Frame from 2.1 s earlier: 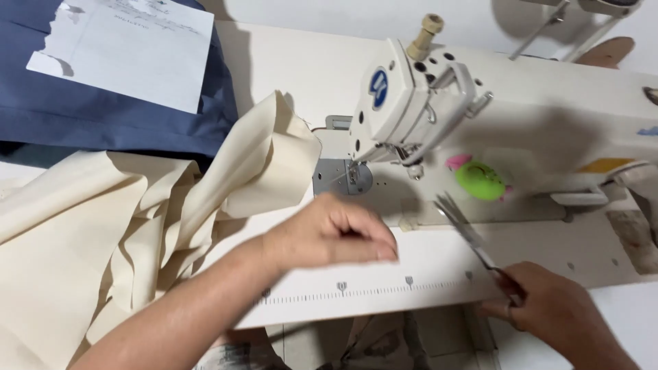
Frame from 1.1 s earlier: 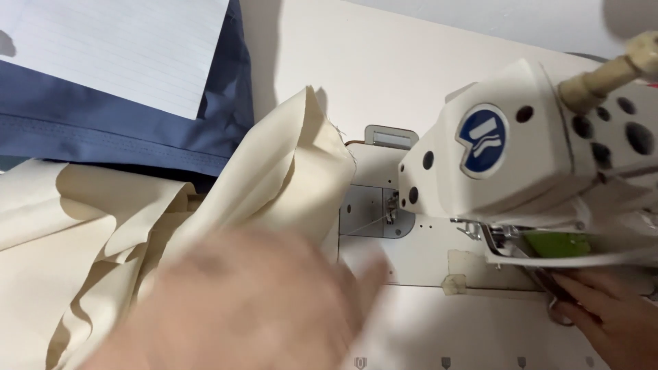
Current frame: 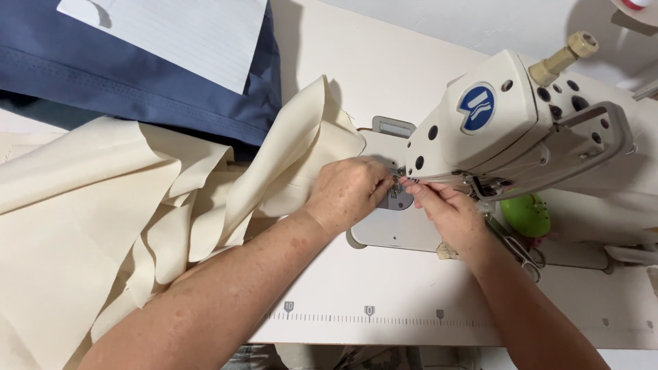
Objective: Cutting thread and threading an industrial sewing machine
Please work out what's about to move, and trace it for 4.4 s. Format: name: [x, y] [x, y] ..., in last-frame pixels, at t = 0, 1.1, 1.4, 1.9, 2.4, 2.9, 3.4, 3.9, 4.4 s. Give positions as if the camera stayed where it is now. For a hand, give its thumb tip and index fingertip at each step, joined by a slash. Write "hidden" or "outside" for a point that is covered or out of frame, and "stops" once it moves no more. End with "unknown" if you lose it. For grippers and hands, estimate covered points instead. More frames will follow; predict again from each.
right hand: [414, 183]/[406, 189] [413, 187]/[406, 183] [414, 188]/[406, 182] [413, 187]/[405, 183] [412, 188]/[406, 181] [409, 188]/[403, 181] [403, 186]/[407, 176] [405, 182]/[413, 176] [407, 184]/[413, 180]

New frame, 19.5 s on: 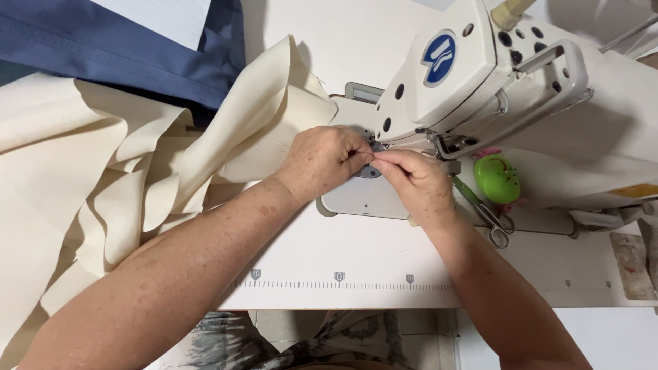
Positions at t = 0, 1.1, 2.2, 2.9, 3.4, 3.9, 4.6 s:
left hand: [368, 156]/[367, 156] [363, 156]/[365, 154] [362, 150]/[363, 152] stops

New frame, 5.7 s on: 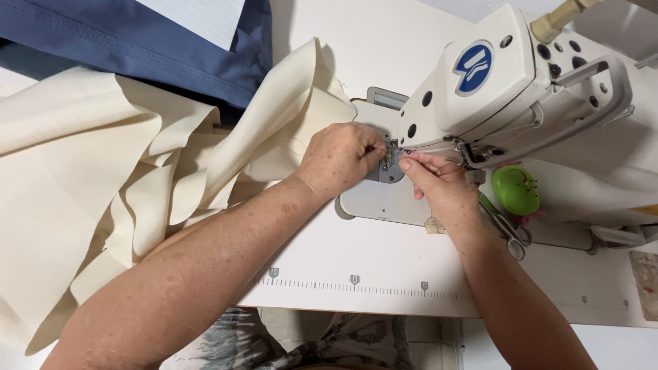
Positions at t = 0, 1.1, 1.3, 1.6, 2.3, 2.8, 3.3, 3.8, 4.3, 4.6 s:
right hand: [409, 165]/[409, 159] [409, 165]/[408, 161] [409, 165]/[408, 160] [410, 165]/[408, 161] [409, 165]/[407, 160] [408, 164]/[406, 159] [409, 163]/[409, 158] [402, 169]/[403, 159] [397, 166]/[398, 158] [397, 163]/[396, 153]

